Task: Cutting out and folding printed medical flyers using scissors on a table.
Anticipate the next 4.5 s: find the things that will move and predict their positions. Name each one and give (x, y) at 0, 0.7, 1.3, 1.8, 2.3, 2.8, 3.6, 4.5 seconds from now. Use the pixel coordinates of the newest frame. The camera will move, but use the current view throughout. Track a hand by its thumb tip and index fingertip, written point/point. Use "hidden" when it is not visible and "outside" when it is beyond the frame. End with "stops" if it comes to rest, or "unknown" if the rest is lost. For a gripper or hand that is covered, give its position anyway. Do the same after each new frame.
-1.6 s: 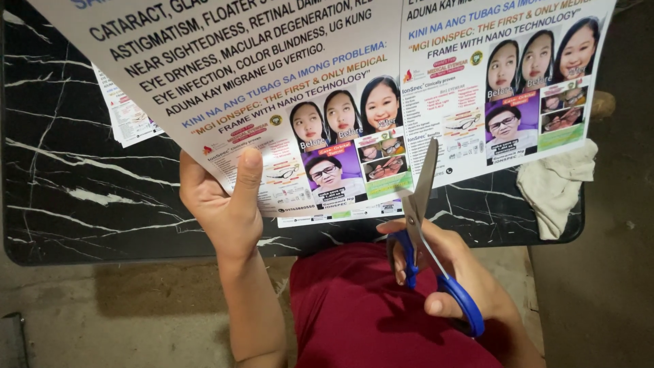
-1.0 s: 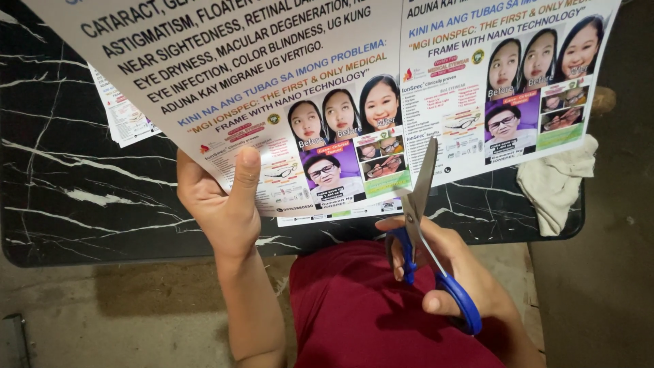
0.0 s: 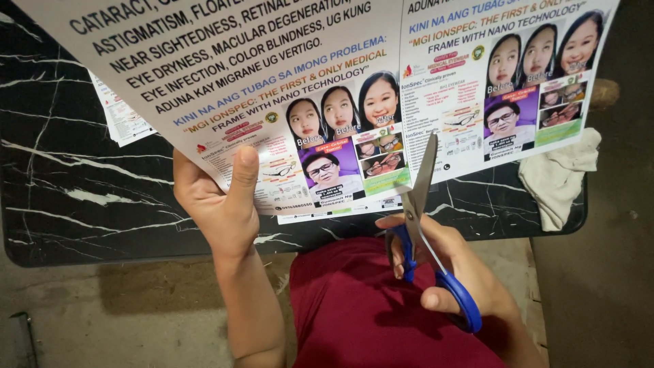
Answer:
printed sheet with two flyers: (399, 67) (399, 66) (401, 68) (401, 70) (402, 70) (403, 71) (405, 76) (415, 75)
left hand: (248, 152)/(226, 137) (247, 152)/(214, 130) (246, 154)/(210, 129) (244, 154)/(208, 131) (244, 154)/(209, 131) (247, 156)/(210, 131) (247, 158)/(209, 133) (256, 158)/(223, 134)
right hand: (428, 294)/(381, 223) (425, 292)/(382, 230) (411, 293)/(384, 230) (402, 289)/(382, 232) (400, 284)/(385, 232) (399, 281)/(386, 233) (396, 274)/(394, 238) (399, 274)/(392, 233)

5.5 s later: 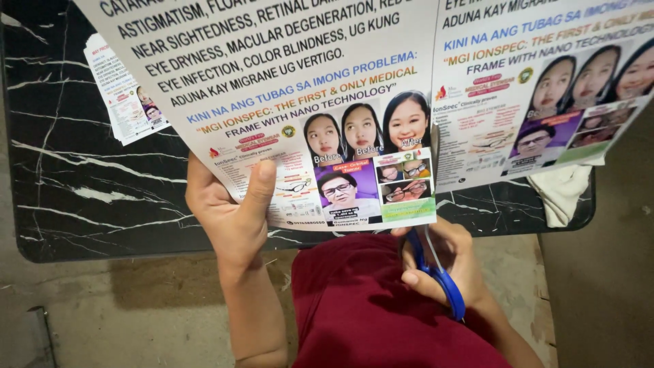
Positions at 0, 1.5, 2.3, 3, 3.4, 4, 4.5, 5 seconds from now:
printed sheet with two flyers: (429, 78) (434, 69) (415, 56) (417, 59) (420, 58) (401, 82) (388, 107) (373, 92)
blue-handled scissors: (427, 231) (430, 228) (428, 212) (428, 217) (427, 218) (412, 208) (414, 227) (407, 223)
left hand: (267, 163)/(238, 140) (287, 157)/(264, 128) (282, 155)/(267, 132) (282, 160)/(265, 136) (278, 162)/(263, 139) (231, 163)/(136, 94) (340, 69)/outside (323, 60)/outside
right hand: (401, 275)/(398, 234) (404, 258)/(402, 218) (399, 245)/(396, 208) (399, 255)/(392, 208) (397, 249)/(394, 210) (392, 249)/(395, 217) (395, 254)/(395, 224) (400, 275)/(383, 230)

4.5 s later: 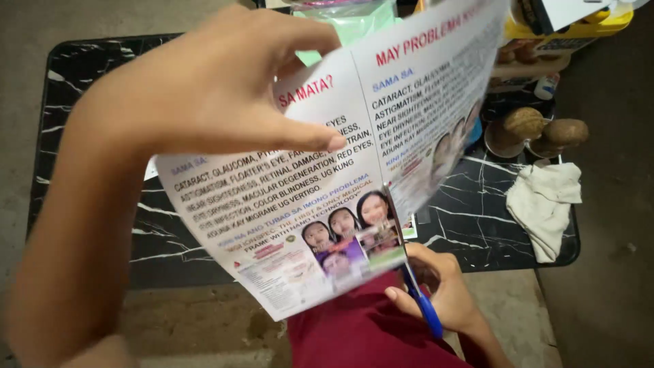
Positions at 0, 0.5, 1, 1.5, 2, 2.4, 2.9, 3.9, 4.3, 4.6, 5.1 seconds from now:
printed sheet with two flyers: (376, 164) (363, 154) (349, 162) (351, 166) (353, 165) (352, 166) (357, 172) (361, 178) (362, 179) (362, 181) (367, 191)
blue-handled scissors: (406, 266) (399, 262) (389, 262) (394, 261) (398, 261) (398, 262) (402, 267) (409, 282) (409, 284) (411, 286) (418, 297)
left hand: (334, 143)/(324, 45) (321, 131)/(334, 62) (322, 148)/(330, 104) (320, 152)/(340, 115) (327, 153)/(338, 116) (324, 152)/(343, 113) (328, 160)/(344, 126) (333, 166)/(349, 133) (333, 167)/(353, 133) (333, 169)/(356, 134) (337, 183)/(357, 147)
right hand: (390, 292)/(389, 263) (394, 312)/(378, 269) (389, 312)/(376, 272) (392, 308)/(375, 267) (392, 301)/(377, 267) (393, 300)/(379, 269) (393, 305)/(380, 271) (386, 303)/(372, 257) (386, 299)/(373, 261) stops

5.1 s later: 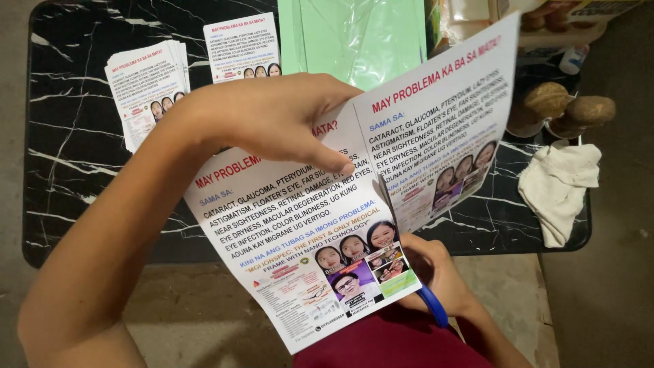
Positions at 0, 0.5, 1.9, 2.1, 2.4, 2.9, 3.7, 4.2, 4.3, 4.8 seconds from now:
printed sheet with two flyers: (376, 184) (376, 185) (372, 195) (370, 193) (369, 194) (372, 194) (377, 199) (379, 203) stops
blue-handled scissors: (422, 288) (420, 287) (432, 293) (434, 299) (427, 301) (427, 302) (424, 286) stops
left hand: (344, 176)/(366, 133) (343, 178)/(362, 135) (349, 174)/(361, 144) (363, 157)/(360, 144) (350, 159)/(359, 137) (345, 169)/(362, 138) (350, 173)/(369, 145) (353, 178)/(370, 149) (353, 180)/(370, 152) (350, 184)/(366, 156)

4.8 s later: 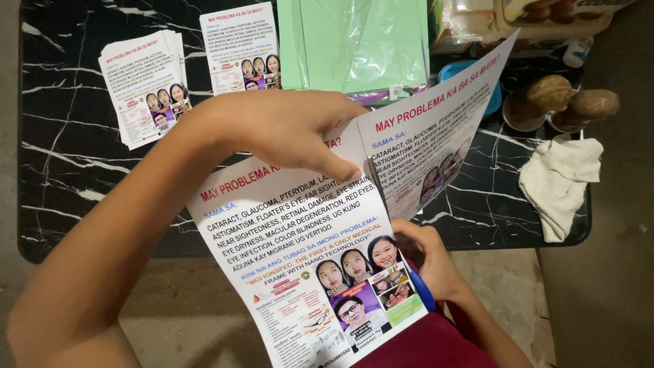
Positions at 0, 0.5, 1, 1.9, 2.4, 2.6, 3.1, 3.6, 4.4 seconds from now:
printed sheet with two flyers: (376, 202) (382, 205) (392, 200) (392, 208) (390, 206) (392, 208) (399, 209) stops
left hand: (349, 179)/(365, 151) (355, 181)/(372, 155) (373, 157)/(368, 136) (381, 162)/(373, 147) (379, 166)/(367, 131) (382, 167)/(374, 135) (389, 165)/(379, 137) (390, 165)/(379, 136) (388, 176)/(381, 147)
right hand: (380, 278)/(376, 239) (376, 278)/(374, 235) (381, 270)/(382, 228) (375, 269)/(379, 223) (381, 274)/(380, 222) (380, 276)/(380, 221) (379, 268)/(381, 217) (377, 266)/(382, 212) (373, 265)/(379, 218)

